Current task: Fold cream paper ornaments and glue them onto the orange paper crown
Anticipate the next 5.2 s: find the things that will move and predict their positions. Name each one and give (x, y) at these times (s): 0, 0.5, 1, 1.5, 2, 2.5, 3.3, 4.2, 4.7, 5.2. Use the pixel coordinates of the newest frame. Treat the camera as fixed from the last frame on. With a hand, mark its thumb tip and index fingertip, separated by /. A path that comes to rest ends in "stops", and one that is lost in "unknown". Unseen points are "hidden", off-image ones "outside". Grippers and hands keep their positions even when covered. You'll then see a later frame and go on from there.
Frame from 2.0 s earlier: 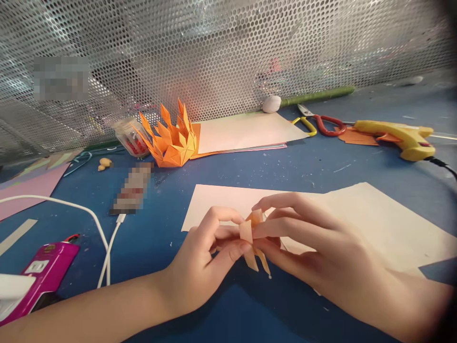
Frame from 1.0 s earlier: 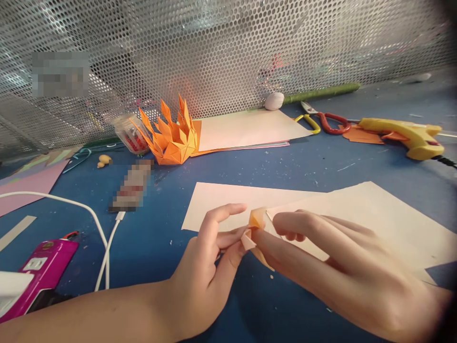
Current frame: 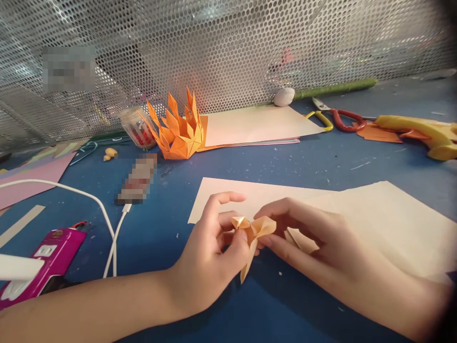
folded cream paper ornament: (253, 232) (256, 237) (258, 246) (258, 240) (261, 236) (258, 231) (263, 236) (270, 247) (260, 246) (263, 233)
left hand: (258, 230)/(241, 203) (261, 232)/(246, 239) (278, 242)/(248, 249) (282, 264)/(252, 247) (283, 245)/(257, 247) (266, 241)/(243, 252) (272, 250)/(264, 256) (284, 249)/(267, 263) (262, 254)/(249, 267) (259, 221)/(255, 249)
right hand: (264, 230)/(260, 235) (264, 234)/(259, 246) (258, 243)/(270, 262) (258, 240)/(271, 256) (260, 248)/(278, 264) (259, 238)/(266, 239) (264, 244)/(257, 223) (263, 251)/(277, 254) (260, 242)/(265, 235) (267, 233)/(254, 224)

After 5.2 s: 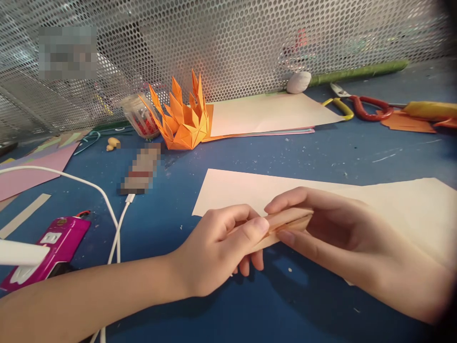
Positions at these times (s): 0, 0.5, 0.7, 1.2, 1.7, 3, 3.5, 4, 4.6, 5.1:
folded cream paper ornament: (275, 228) (282, 237) (284, 238) (284, 241) (279, 244) (276, 227) (271, 216) (286, 237) (282, 229) (256, 220)
yellow hot glue gun: (437, 111) (437, 111) (437, 111) (437, 111) (437, 111) (437, 111) (437, 111) (437, 111) (437, 111) (433, 95)
left hand: (270, 214)/(265, 244) (283, 227)/(276, 261) (289, 227)/(279, 263) (285, 230)/(266, 267) (281, 227)/(260, 270) (279, 257)/(276, 224) (277, 220)/(252, 193) (304, 250)/(264, 214) (300, 226)/(288, 235) (275, 205)/(253, 214)
right hand: (281, 227)/(265, 217) (281, 221)/(269, 206) (287, 224)/(273, 210) (281, 219)/(284, 224) (275, 219)/(274, 218) (277, 204)/(276, 208) (273, 206)/(277, 207) (280, 233)/(282, 250) (286, 214)/(283, 222) unknown

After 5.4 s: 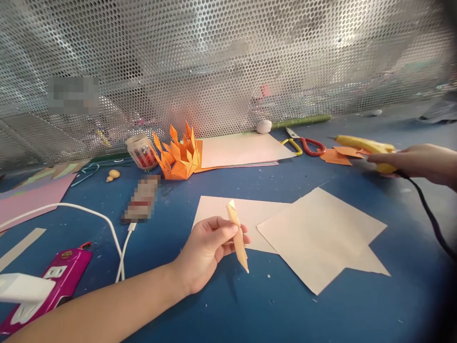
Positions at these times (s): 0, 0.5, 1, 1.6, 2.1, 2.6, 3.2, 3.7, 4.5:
folded cream paper ornament: (238, 235) (237, 222) (232, 218) (233, 218) stops
yellow hot glue gun: (323, 153) (326, 145) (309, 192) (297, 198) (296, 204) (299, 203) (303, 202) (303, 195) (317, 192)
left hand: (248, 224)/(235, 234) (245, 215)/(227, 232) (233, 205)/(225, 224) (238, 209)/(230, 224) (238, 208)/(230, 225) (239, 208)/(230, 226) (241, 210)/(232, 227) (242, 211)/(226, 231) (239, 209)/(227, 228)

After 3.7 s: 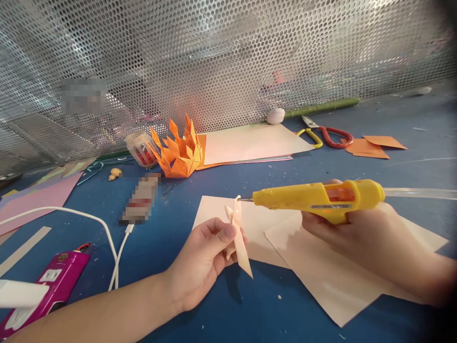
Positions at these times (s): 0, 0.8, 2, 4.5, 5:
folded cream paper ornament: (239, 232) (237, 232) (239, 233) (228, 225) (231, 227)
yellow hot glue gun: (326, 198) (344, 195) (326, 208) (345, 272) (373, 127)
left hand: (244, 222)/(227, 242) (241, 218)/(228, 238) (246, 221)/(229, 239) (226, 214)/(224, 233) (235, 221)/(223, 229)
right hand: (307, 213)/(329, 212) (312, 209)/(332, 213) (307, 217)/(322, 218) (325, 259)/(316, 253) (341, 148)/(365, 165)

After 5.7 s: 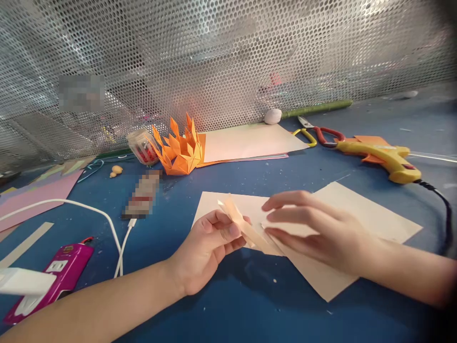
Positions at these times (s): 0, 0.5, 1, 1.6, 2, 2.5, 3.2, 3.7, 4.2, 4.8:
folded cream paper ornament: (244, 227) (254, 235) (256, 240) (262, 252) (263, 251) (263, 249) (265, 249) (268, 252) (268, 253) (271, 256)
left hand: (248, 222)/(237, 226) (265, 231)/(252, 231) (264, 232)/(249, 231) (262, 248)/(263, 245) (264, 247)/(265, 247) (258, 244)/(252, 245) (270, 261)/(256, 237) (273, 255)/(272, 244) (263, 251)/(273, 252) (278, 263)/(271, 261)
right hand: (279, 217)/(276, 214) (273, 255)/(260, 247) (268, 256)/(261, 247) (268, 266)/(265, 260) (275, 261)/(279, 245) (270, 251)/(268, 250) (271, 250)/(268, 247) (268, 248)/(275, 250) (271, 249)/(271, 251) (267, 252)/(270, 259)

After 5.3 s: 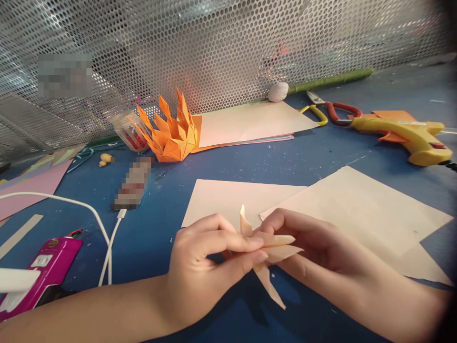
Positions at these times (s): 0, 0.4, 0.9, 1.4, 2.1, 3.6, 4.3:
folded cream paper ornament: (269, 252) (267, 250) (268, 251) (266, 253) (265, 255) (252, 233) (253, 243)
left hand: (266, 250)/(267, 253) (264, 246)/(268, 256) (275, 257)/(275, 254) (269, 248)/(267, 260) (265, 251)/(269, 250) (255, 222)/(249, 223) (281, 268)/(260, 246)
right hand: (266, 249)/(263, 251) (269, 236)/(268, 249) (269, 237)/(277, 264) (267, 240)/(274, 267) (268, 252)/(272, 274) (261, 225)/(258, 218) (257, 248)/(282, 253)

